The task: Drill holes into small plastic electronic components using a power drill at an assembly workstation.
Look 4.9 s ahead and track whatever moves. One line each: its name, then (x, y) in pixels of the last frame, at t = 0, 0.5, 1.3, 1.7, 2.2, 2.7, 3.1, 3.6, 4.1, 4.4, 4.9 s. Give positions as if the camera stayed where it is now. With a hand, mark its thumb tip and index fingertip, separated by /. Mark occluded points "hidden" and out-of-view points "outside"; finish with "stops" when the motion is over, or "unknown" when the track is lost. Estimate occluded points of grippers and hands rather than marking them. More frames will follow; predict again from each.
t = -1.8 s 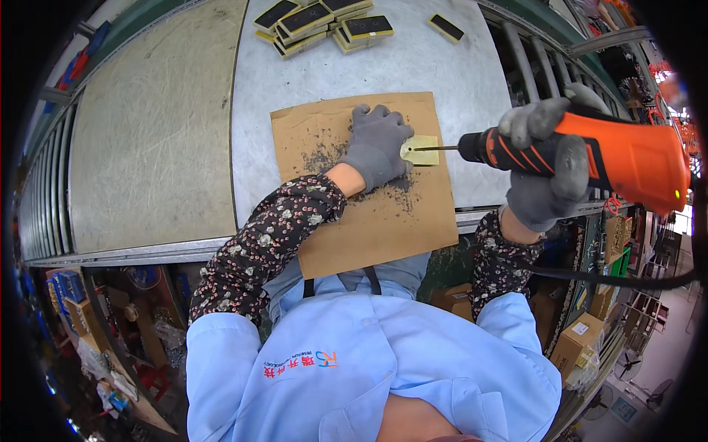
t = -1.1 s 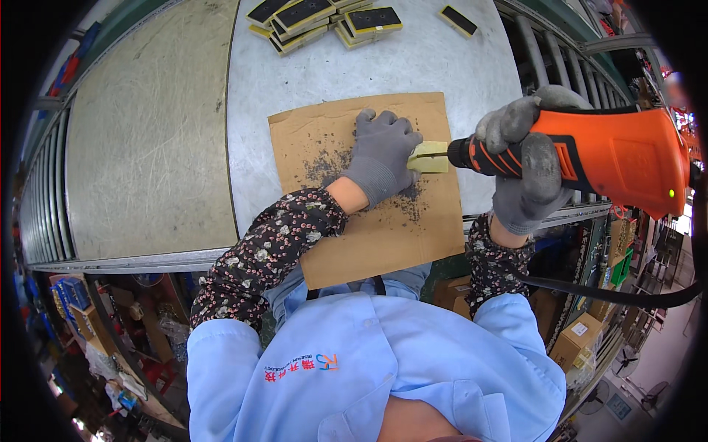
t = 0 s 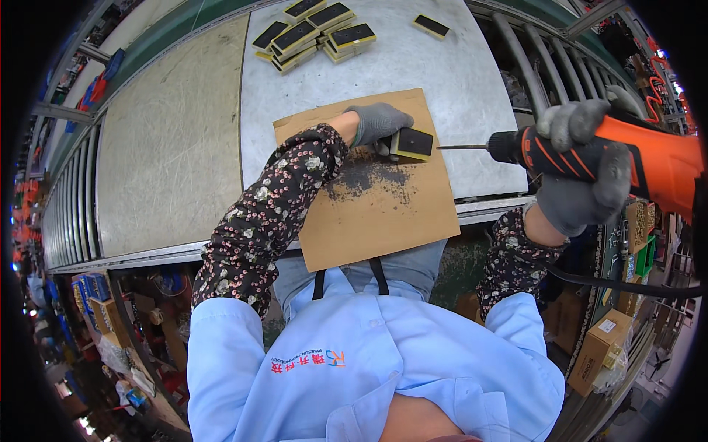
orange and black power drill: (619, 157) (569, 95) (522, 77) (511, 79) (529, 71) (502, 60) (475, 58) (608, 197) (560, 269) (556, 297) (517, 275)
yellow and black rectangular component: (413, 144) (410, 147) (414, 149) (411, 148) (414, 147) (412, 148) (413, 148) (406, 142) (358, 153) (358, 153) (369, 160)
left hand: (413, 116)/(400, 141) (395, 157)/(390, 130) (397, 164)/(398, 137) (395, 160)/(395, 135) (396, 161)/(396, 137) (395, 162)/(395, 138) (396, 160)/(396, 136) (391, 157)/(386, 131) (329, 147)/(365, 161) (327, 148)/(365, 161) (339, 155)/(374, 162)
right hand: (616, 165)/(605, 83) (556, 106)/(541, 43) (497, 92)/(487, 36) (468, 79)/(470, 35) (501, 77)/(487, 19) (470, 70)/(455, 16) (417, 72)/(428, 38) (609, 198)/(601, 94) (582, 319)/(616, 214) (539, 334)/(593, 223) (462, 268)/(487, 179)

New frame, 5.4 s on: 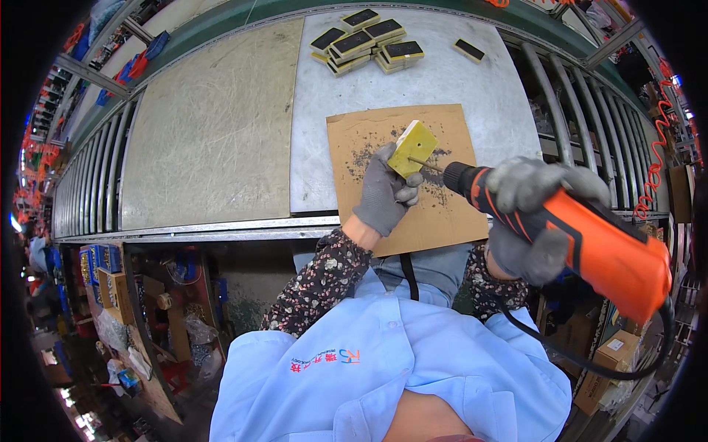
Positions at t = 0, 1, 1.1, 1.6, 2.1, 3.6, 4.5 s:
orange and black power drill: (570, 232) (550, 227) (552, 220) (546, 213) (594, 281) (605, 252) (607, 176)
yellow and black rectangular component: (412, 149) (406, 153) (410, 151) (412, 159) (394, 154) (401, 147) hidden
left hand: (387, 143)/(415, 156) (379, 147)/(406, 157) (384, 146)/(409, 157) (388, 147)/(414, 161) (376, 144)/(400, 159) (388, 139)/(401, 151) (440, 53)/(454, 35)
right hand: (553, 238)/(569, 171) (510, 252)/(532, 173) (514, 246)/(536, 172) (500, 232)/(523, 166) (574, 328)/(622, 248) (615, 301)/(634, 230) (625, 197)/(624, 155)

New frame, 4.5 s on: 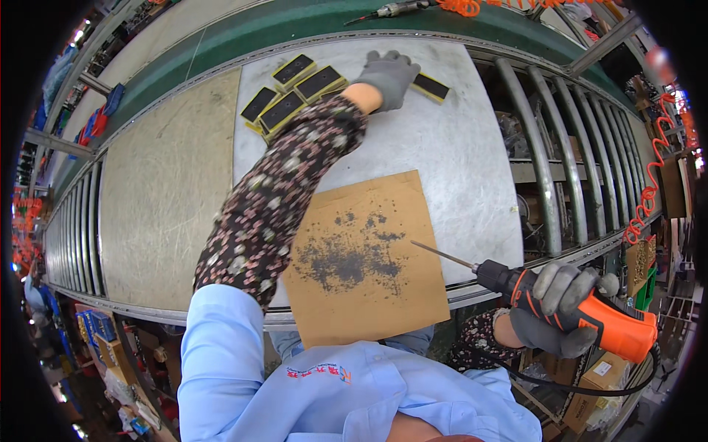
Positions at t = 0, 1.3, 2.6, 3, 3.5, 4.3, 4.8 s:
orange and black power drill: (575, 309) (565, 283) (484, 234) (440, 206) (423, 196) (591, 311) (533, 222)
yellow and black rectangular component: (429, 87) (367, 235) (361, 230) (361, 227) (360, 225) (376, 236) (361, 227)
left hand: (393, 95)/(411, 68) (378, 198)/(361, 210) (371, 236)/(370, 207) (371, 236)/(369, 209) (372, 239)/(370, 209) (389, 201)/(374, 214) (366, 211)/(345, 209)
right hand: (587, 343)/(609, 277) (569, 296)/(580, 205) (437, 230)/(438, 118) (392, 212)/(404, 122) (367, 195)/(388, 125) (587, 334)/(605, 195) (511, 234)/(509, 129)

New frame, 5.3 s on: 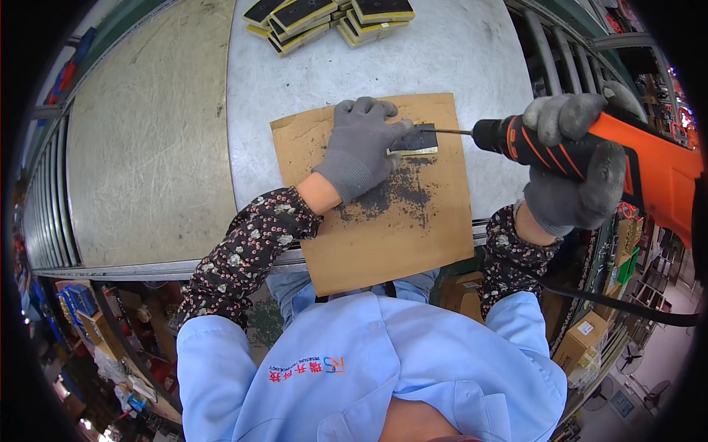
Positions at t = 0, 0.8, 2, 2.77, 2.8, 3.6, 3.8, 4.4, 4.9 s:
orange and black power drill: (614, 155) (603, 156) (577, 117) (604, 140) (602, 139) (545, 90) (616, 165) (602, 338) (570, 379)
yellow and black rectangular component: (414, 139) (413, 138) (414, 134) hidden hidden (420, 137) (415, 136) (404, 161) (395, 182)
right hand: (610, 157)/(614, 81) (621, 177)/(613, 84) (525, 99)/(547, 65) (572, 119)/(578, 49) (572, 119)/(578, 49) (474, 77)/(489, 37) (578, 153)/(592, 79) (608, 354)/(635, 296) (563, 394)/(611, 348)

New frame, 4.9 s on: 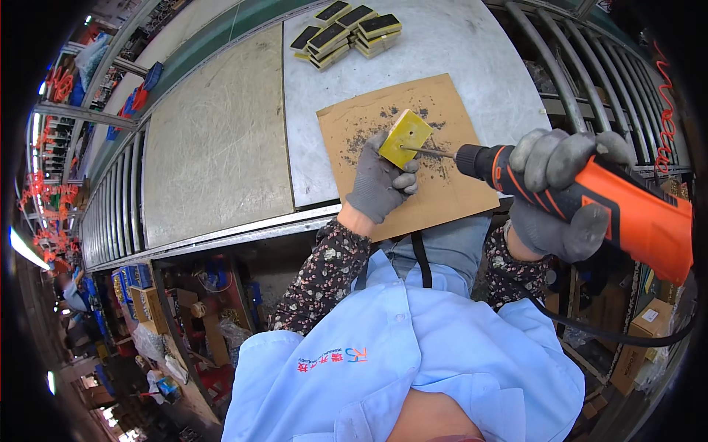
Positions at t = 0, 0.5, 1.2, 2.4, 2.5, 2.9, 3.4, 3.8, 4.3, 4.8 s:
orange and black power drill: (586, 201) (525, 223) (502, 160) (538, 195) (552, 232) (506, 164) (570, 283) (582, 315) (566, 263) (514, 165)
yellow and black rectangular component: (405, 138) (420, 147) (420, 139) (401, 155) (405, 154) (367, 172) (410, 151) (381, 154) (371, 150) (407, 140)
left hand: (380, 130)/(413, 140) (395, 136)/(426, 146) (399, 131)/(428, 142) (374, 149)/(408, 155) (374, 149)/(407, 153) (357, 160)/(382, 153) (379, 154)/(401, 147) (355, 147)/(388, 153) (354, 144)/(388, 146) (378, 134)/(409, 141)
right hand: (594, 233)/(602, 134) (477, 225)/(504, 156) (496, 164)/(497, 116) (505, 211)/(519, 127) (509, 251)/(529, 157) (423, 182)/(450, 118) (480, 239)/(486, 137) (581, 351)/(631, 262) (596, 314)/(632, 218) (506, 176)/(502, 140)

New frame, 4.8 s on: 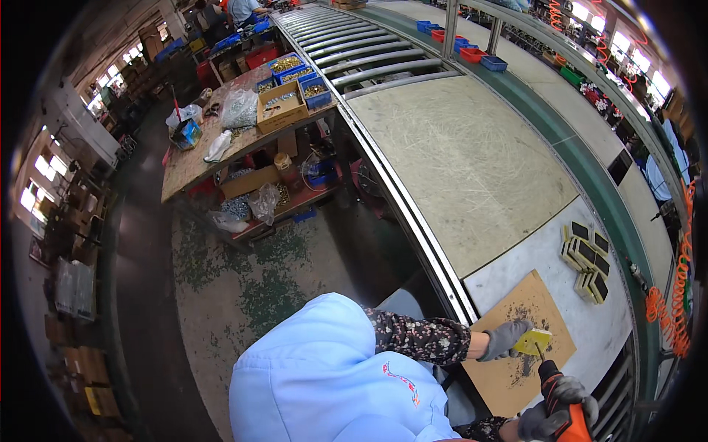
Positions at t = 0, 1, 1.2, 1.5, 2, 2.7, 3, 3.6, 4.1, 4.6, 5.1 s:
orange and black power drill: (565, 407) outside outside outside outside outside outside hidden hidden hidden hidden
yellow and black rectangular component: (533, 341) (572, 374) (563, 403) (565, 415) (570, 421) (579, 261) (578, 262) hidden hidden hidden hidden
brown cardboard sheet: (519, 345) (519, 345) (519, 345) (519, 345) (519, 345) (519, 345) (519, 345) (500, 356) (466, 377) (347, 358) (358, 350)
left hand: (529, 319)/(526, 340) (559, 374)/(567, 362) (549, 393)/(567, 375) (552, 404)/(573, 384) (552, 419)/(575, 398) (567, 264)/(571, 244) (483, 288)/(475, 284) (443, 343)/(442, 334) (409, 361)/(432, 340) (277, 364)/(295, 336) (297, 351)/(311, 329)
right hand: (563, 406)/(572, 396) outside outside outside outside outside (493, 437)/(501, 434) (514, 406)/(527, 404) (489, 424)/(497, 408) (400, 396)/(403, 379) (399, 386)/(402, 373)

